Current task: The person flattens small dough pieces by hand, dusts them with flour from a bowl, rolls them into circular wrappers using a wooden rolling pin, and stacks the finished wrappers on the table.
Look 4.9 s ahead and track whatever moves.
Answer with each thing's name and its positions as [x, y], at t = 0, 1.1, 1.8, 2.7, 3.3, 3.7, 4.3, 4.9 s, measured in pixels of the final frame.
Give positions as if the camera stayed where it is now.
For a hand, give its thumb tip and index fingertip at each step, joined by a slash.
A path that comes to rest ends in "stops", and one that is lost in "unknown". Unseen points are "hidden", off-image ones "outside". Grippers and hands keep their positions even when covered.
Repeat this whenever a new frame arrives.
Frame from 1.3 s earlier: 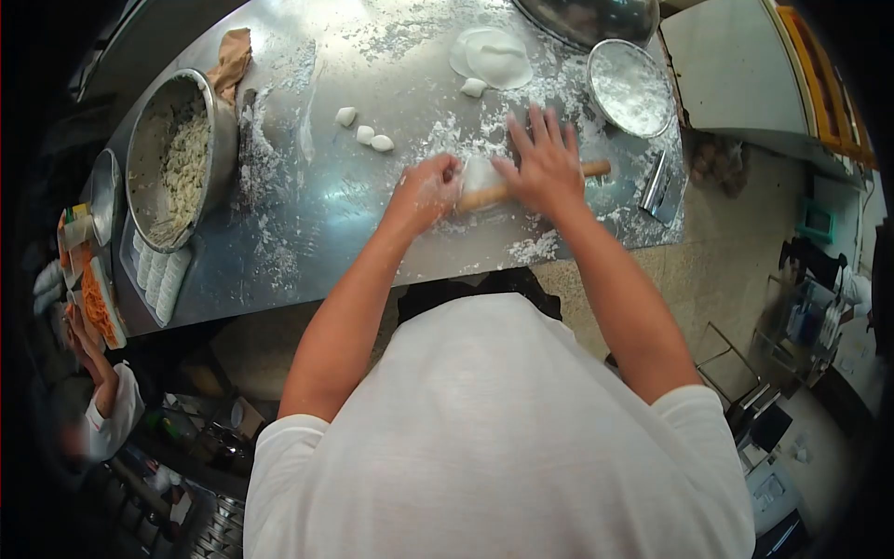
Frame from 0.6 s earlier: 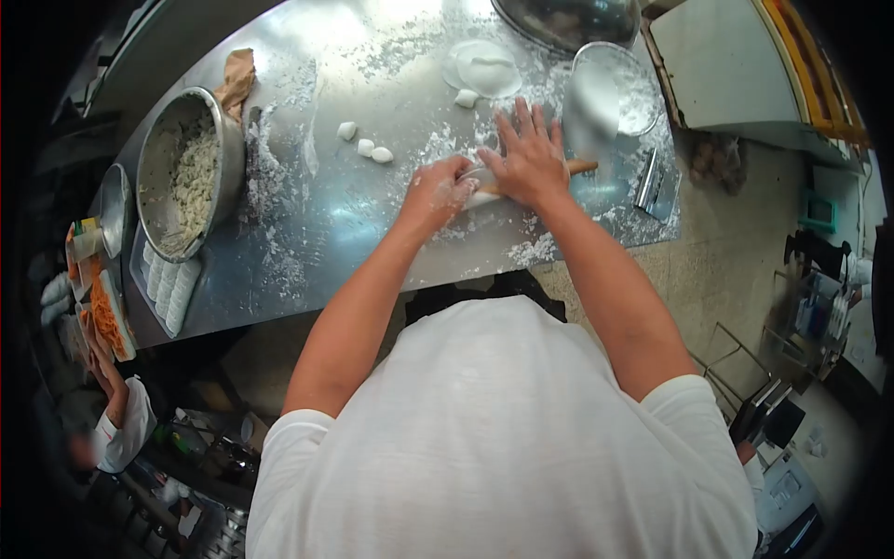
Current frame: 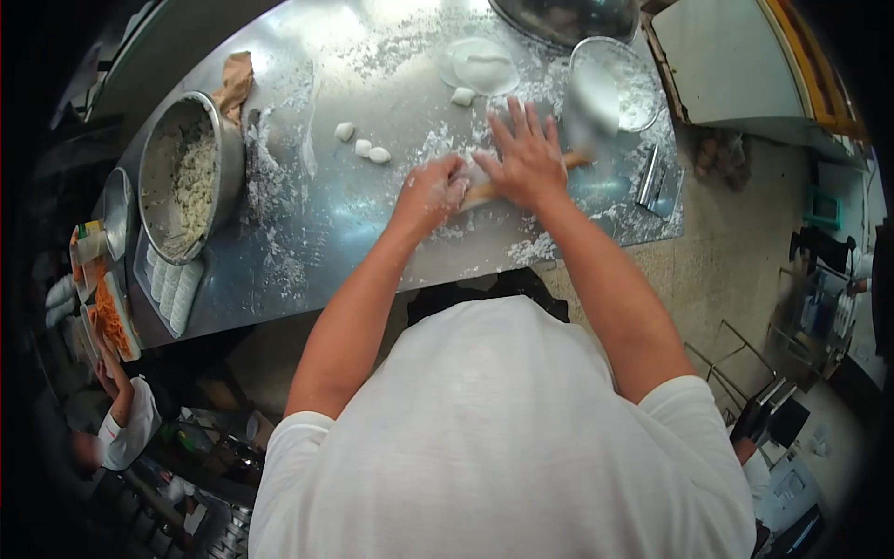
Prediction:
wooden rolling pin: [524, 179] [570, 205] [575, 204] [561, 203] [554, 204] [554, 202] [528, 170] [519, 167]
round white dough wrapper: [474, 180] [484, 64] stops
small white dough piece: [462, 95] [462, 95] [462, 95] [462, 95] [462, 95] [462, 95] [476, 188] [472, 176]
left hand: [461, 178]/[455, 163] [509, 96]/[500, 81] [583, 94]/[590, 92] [474, 173]/[478, 157] [501, 155]/[509, 117] [465, 130]/[469, 117] [472, 170]/[469, 158] [467, 170]/[465, 155]
right hand: [481, 156]/[492, 115] [558, 219]/[561, 190] [562, 216]/[567, 197] [549, 209]/[557, 191] [546, 204]/[554, 186] [542, 205]/[552, 187] [486, 128]/[504, 91] [480, 141]/[495, 99]

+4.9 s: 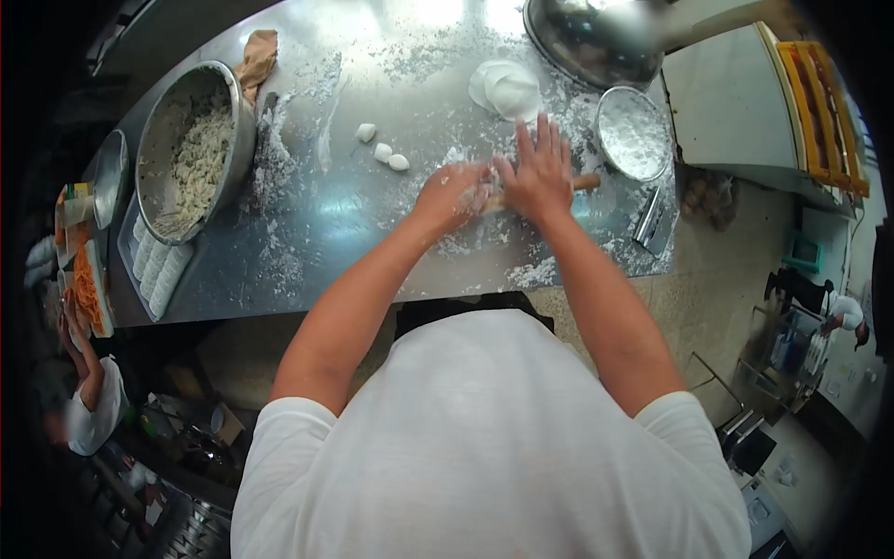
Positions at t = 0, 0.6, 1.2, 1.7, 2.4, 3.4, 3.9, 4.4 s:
wooden rolling pin: [534, 194] [534, 193] [531, 213] [532, 204] [530, 240] [535, 199] [533, 214] [526, 236]
small white dough piece: [487, 197] [486, 195] [488, 192] [485, 198] [498, 207] [491, 200] [485, 199] [481, 215]
left hand: [483, 190]/[484, 175] [483, 185]/[479, 175] [481, 192]/[477, 181] [482, 192]/[476, 183] [493, 191]/[498, 182] [483, 193]/[481, 177] [472, 205]/[469, 193] [463, 211]/[460, 200]
right hand: [500, 164]/[520, 125] [496, 154]/[519, 115] [500, 186]/[522, 147] [496, 171]/[517, 133] [511, 232]/[525, 197] [499, 155]/[525, 122] [493, 180]/[515, 142] [501, 220]/[520, 181]

